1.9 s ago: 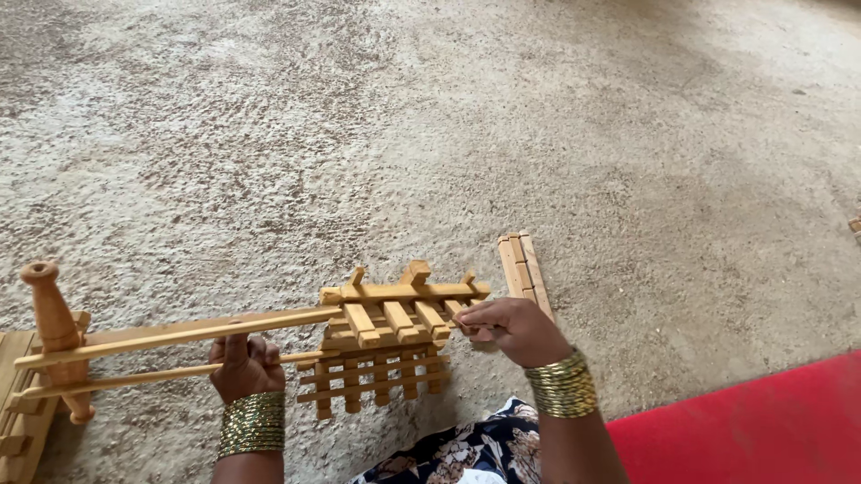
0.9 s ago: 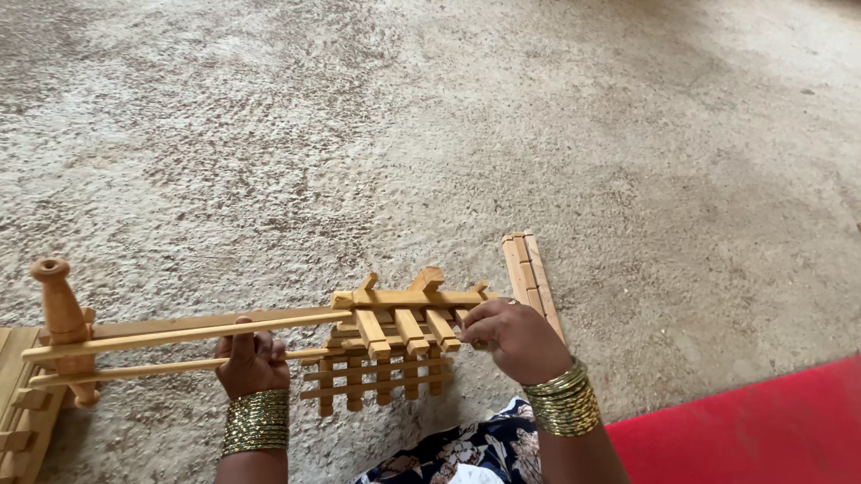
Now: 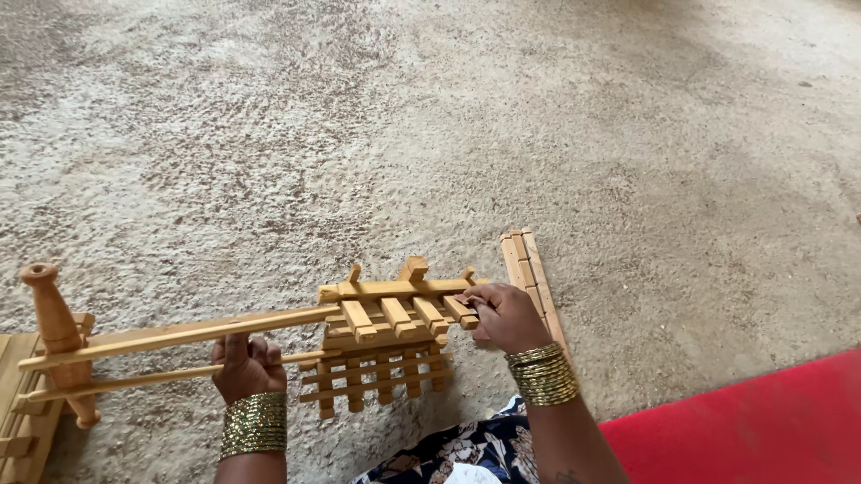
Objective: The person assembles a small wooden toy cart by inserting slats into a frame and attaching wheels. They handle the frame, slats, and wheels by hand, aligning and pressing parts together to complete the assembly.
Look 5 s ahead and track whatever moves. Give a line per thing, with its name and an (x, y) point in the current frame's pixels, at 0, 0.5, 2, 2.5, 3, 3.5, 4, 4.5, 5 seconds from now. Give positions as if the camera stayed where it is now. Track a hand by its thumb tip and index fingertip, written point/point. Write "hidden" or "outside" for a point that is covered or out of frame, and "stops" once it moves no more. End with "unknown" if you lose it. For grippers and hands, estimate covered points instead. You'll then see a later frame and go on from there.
wooden toy cart frame with long shafts and yoke: (334, 335) (332, 335) (336, 340) (338, 339) (347, 331) (342, 318) (333, 311) (296, 286) (295, 290)
left hand: (232, 322)/(238, 337) (228, 322)/(233, 336) (227, 326)/(238, 332) (234, 326)/(244, 326) (253, 318)/(258, 323) (303, 316)/(284, 313) (273, 327)/(253, 301) (192, 306)/(219, 287) (227, 301)/(228, 257)
right hand: (476, 303)/(464, 300) (491, 275)/(481, 266) (487, 326)/(478, 325) (450, 294)/(434, 277) (462, 293)/(453, 286) (447, 278)/(438, 255) (453, 298)/(445, 288) (406, 346)/(398, 337) (388, 333)/(375, 327)

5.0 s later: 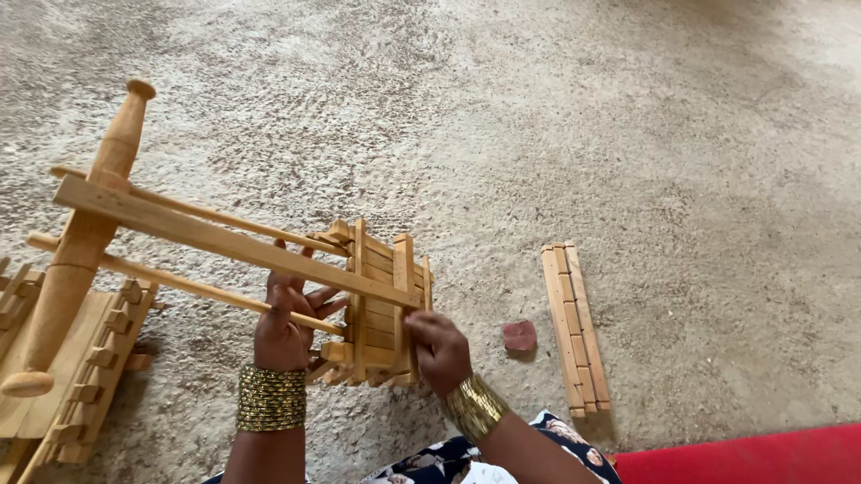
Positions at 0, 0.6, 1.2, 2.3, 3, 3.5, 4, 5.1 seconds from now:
left hand: (276, 282)/(280, 241) (287, 270)/(290, 262) (300, 269)/(302, 262) (295, 270)/(297, 262) (303, 269)/(305, 260) (320, 267)/(321, 254) (312, 269)/(313, 259) (300, 271)/(301, 262)
right hand: (419, 331)/(407, 324) (393, 353)/(381, 352) (397, 340)/(390, 349) (418, 363)/(403, 353) (422, 357)/(412, 344) (390, 344)/(384, 330) (373, 370)/(364, 367) (362, 385)/(352, 387)

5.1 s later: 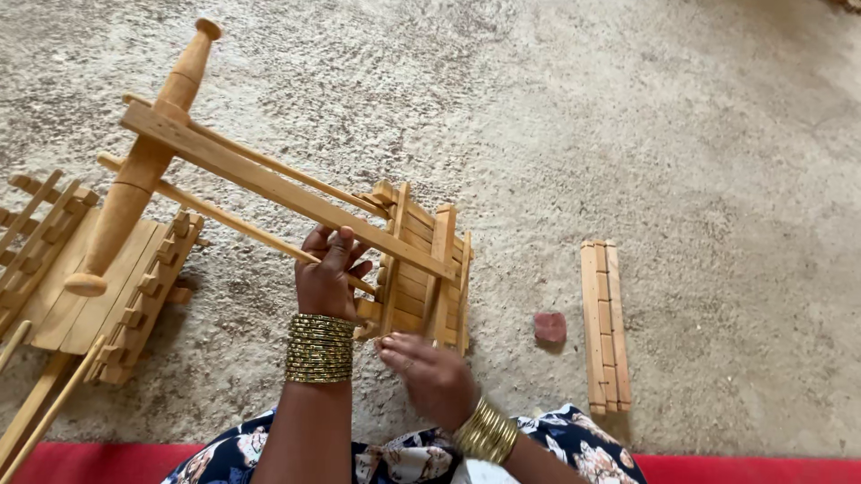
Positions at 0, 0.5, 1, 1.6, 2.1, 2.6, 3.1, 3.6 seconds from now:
left hand: (344, 229)/(344, 220) (364, 230)/(364, 217) (365, 228)/(364, 217) (367, 231)/(365, 219) (373, 235)/(371, 221) (360, 236)/(360, 225) (353, 236)/(358, 227) (342, 235)/(344, 227)
right hand: (391, 351)/(382, 351) (419, 200)/(410, 191) (465, 213)/(450, 204) (452, 230)/(445, 237) (466, 259)/(452, 262) (450, 243)/(442, 247) (457, 221)/(445, 209) (461, 245)/(446, 230)

